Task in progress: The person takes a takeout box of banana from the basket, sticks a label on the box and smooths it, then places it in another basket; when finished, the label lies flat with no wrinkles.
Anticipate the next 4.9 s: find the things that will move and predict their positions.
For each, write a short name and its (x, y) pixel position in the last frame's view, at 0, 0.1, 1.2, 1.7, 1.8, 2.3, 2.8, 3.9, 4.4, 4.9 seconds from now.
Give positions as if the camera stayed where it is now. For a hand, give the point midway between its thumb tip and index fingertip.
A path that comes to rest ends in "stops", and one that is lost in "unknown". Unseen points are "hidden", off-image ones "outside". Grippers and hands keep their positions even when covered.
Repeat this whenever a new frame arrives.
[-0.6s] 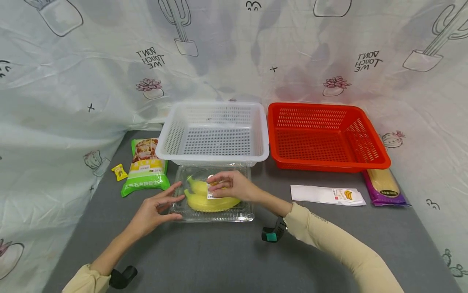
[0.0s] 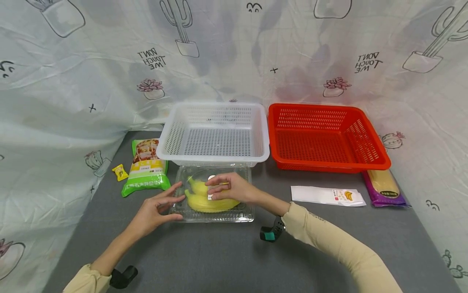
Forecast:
clear plastic box of bananas: (214, 194) (214, 194) (214, 194) (214, 194) (214, 194) (214, 194) (215, 194) (232, 192) (241, 174) (259, 157)
left hand: (180, 209) (180, 209) (180, 209) (185, 204) (186, 203) (186, 203) (185, 205) (196, 201) (204, 182) (222, 163)
right hand: (206, 193) (205, 192) (207, 172) (246, 161) (259, 157) (327, 152) (371, 161) (377, 165) stops

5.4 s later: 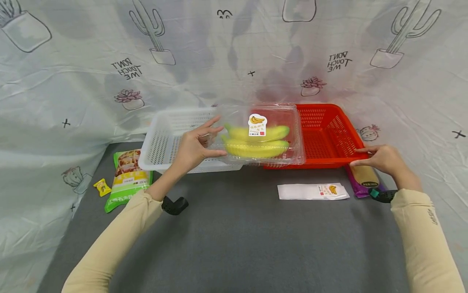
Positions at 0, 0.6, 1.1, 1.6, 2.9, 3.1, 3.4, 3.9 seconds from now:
clear plastic box of bananas: (257, 137) (270, 130) (286, 125) (301, 122) (303, 141) stops
left hand: (222, 140) (239, 131) (260, 123) (278, 119) (286, 143) stops

